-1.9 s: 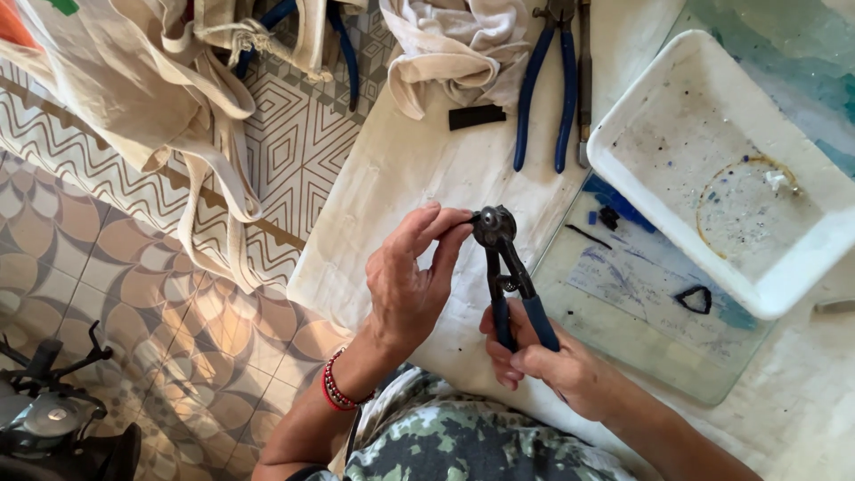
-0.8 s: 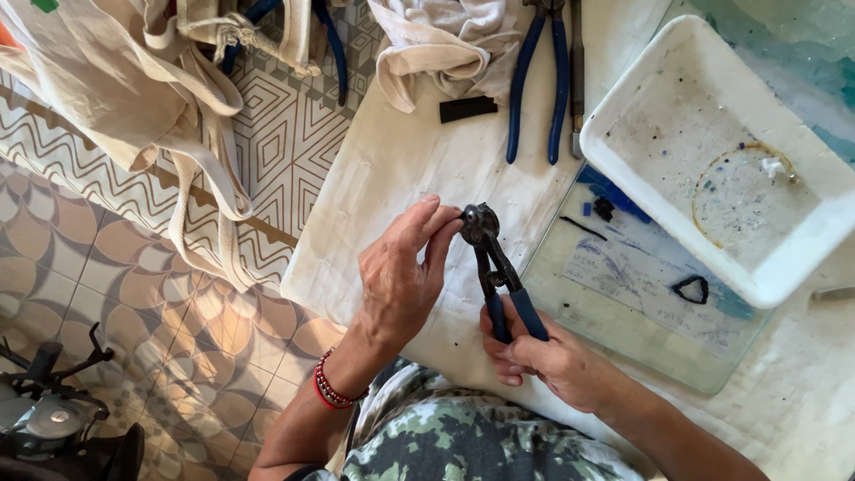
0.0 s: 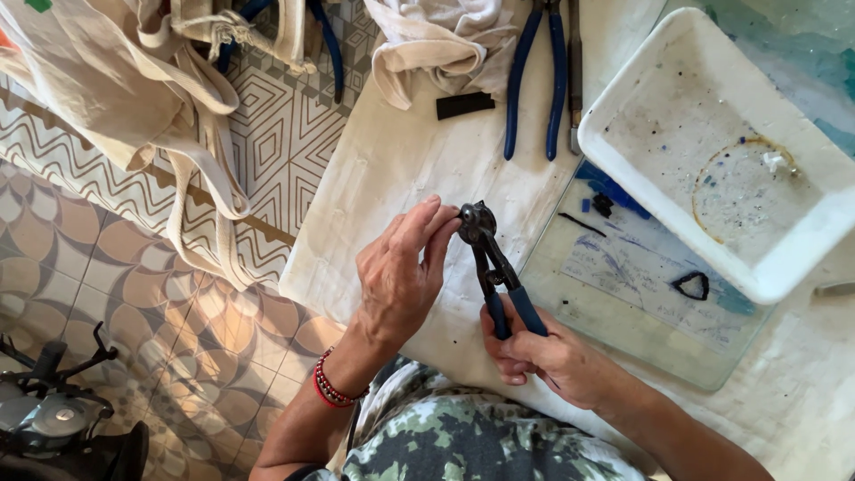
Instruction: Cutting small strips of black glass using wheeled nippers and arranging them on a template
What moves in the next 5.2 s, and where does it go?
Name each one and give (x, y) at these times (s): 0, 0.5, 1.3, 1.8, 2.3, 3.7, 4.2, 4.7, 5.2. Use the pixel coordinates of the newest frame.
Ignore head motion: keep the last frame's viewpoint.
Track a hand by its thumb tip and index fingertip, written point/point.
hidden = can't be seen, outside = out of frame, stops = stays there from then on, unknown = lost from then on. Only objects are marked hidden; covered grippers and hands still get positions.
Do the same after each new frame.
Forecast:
wheeled nippers with blue handles: (497, 270) (496, 272) (494, 275) (495, 275) (496, 286) (494, 288) (488, 291) (501, 280) (523, 266)
small black glass strip: (460, 214) hidden hidden hidden hidden hidden hidden hidden (454, 242)
left hand: (456, 220)/(435, 205) (463, 226)/(423, 182) (457, 231)/(457, 220) (449, 229)/(454, 215) (432, 227)/(457, 222) (420, 212)/(467, 190) (423, 194)/(477, 227) (406, 186)/(473, 180) (405, 216)/(456, 157)
right hand: (495, 345)/(498, 342) (502, 355)/(492, 344) (506, 362)/(487, 347) (501, 358)/(494, 345) (518, 375)/(477, 349) (510, 372)/(490, 358) (487, 371)/(478, 359) (508, 360)/(482, 346) (538, 348)/(481, 310)

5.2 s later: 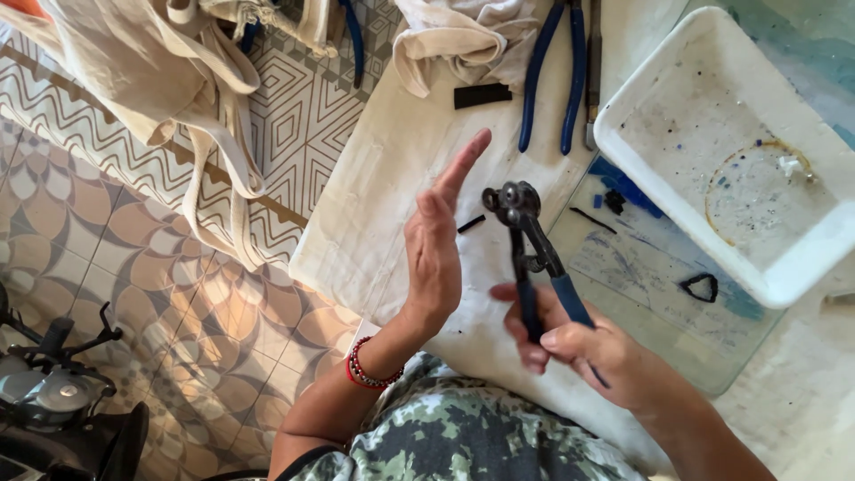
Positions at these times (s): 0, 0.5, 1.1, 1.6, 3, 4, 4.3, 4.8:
wheeled nippers with blue handles: (536, 257) (523, 260) (589, 238) (554, 247) (531, 273) (524, 267) stops
small black glass strip: (470, 224) (470, 224) (478, 224) (487, 198) (490, 211) (476, 210) stops
left hand: (424, 197)/(476, 144) (408, 196)/(423, 131) (474, 223)/(465, 221) (475, 209)/(491, 176) (494, 224)/(487, 185) (486, 228)/(484, 189) stops
right hand: (548, 338)/(491, 300) (564, 323)/(468, 322) (612, 320)/(509, 285) (556, 332)/(504, 301) (538, 354)/(492, 315) (536, 346)/(498, 323) (536, 349)/(499, 329) (536, 352)/(514, 336)

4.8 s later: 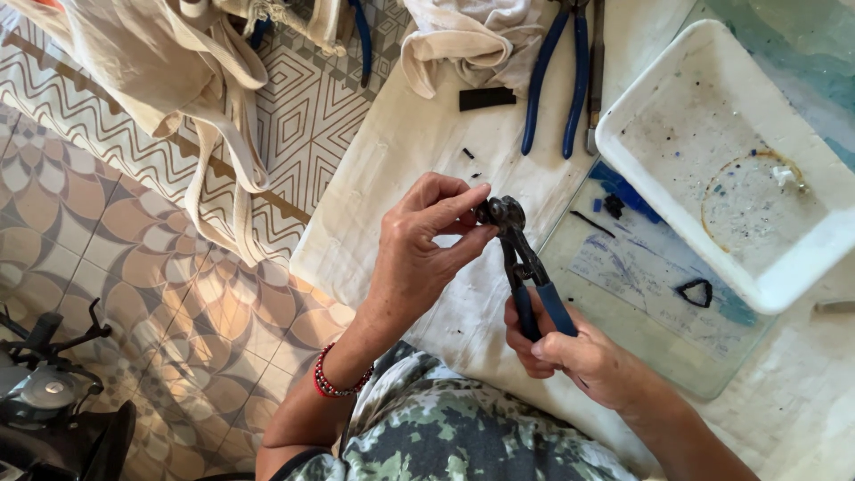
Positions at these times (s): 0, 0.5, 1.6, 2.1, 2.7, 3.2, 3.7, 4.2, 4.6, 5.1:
wheeled nippers with blue handles: (525, 266) (526, 266) (509, 279) (510, 278) (511, 275) (511, 270) (537, 256) (583, 242) (576, 244) (555, 248)
small black glass strip: (485, 207) (488, 207) hidden hidden hidden hidden (460, 198) (484, 192) (484, 192) (496, 185)
left hand: (491, 227)/(492, 190) (498, 233)/(489, 171) (460, 174)/(525, 192) (463, 174)/(527, 194) (468, 170)/(527, 193) (464, 167)/(524, 185) (426, 166)/(487, 133) (454, 187)/(465, 161) (498, 202)/(473, 200) (481, 188)/(489, 181)
right hand: (536, 350)/(514, 334) (530, 350)/(517, 336) (483, 335)/(497, 354) (487, 327)/(506, 349) (489, 324)/(508, 350) (489, 325)/(518, 345) (534, 322)/(494, 307) (572, 317)/(530, 294) (566, 321)/(527, 296) (547, 321)/(514, 302)

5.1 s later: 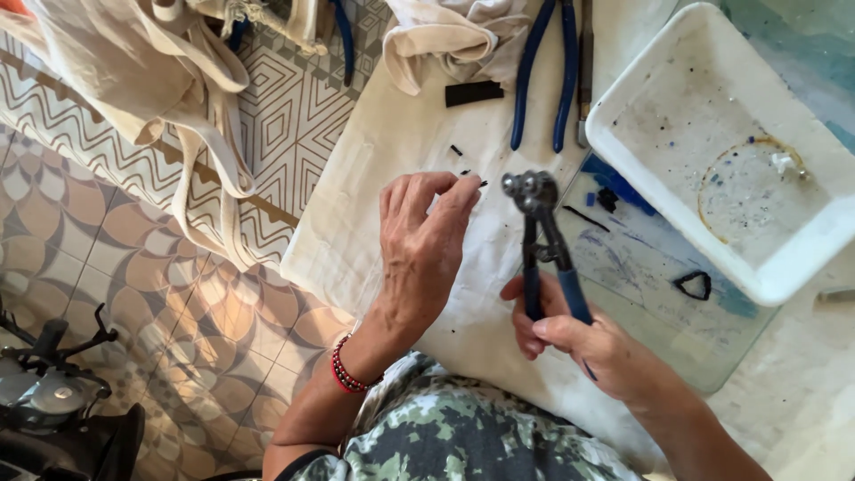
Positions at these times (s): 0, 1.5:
wheeled nippers with blue handles: (545, 247) (520, 254)
left hand: (467, 188)/(474, 181) (486, 213)/(477, 181)
right hand: (538, 322)/(506, 302) (523, 330)/(509, 327)

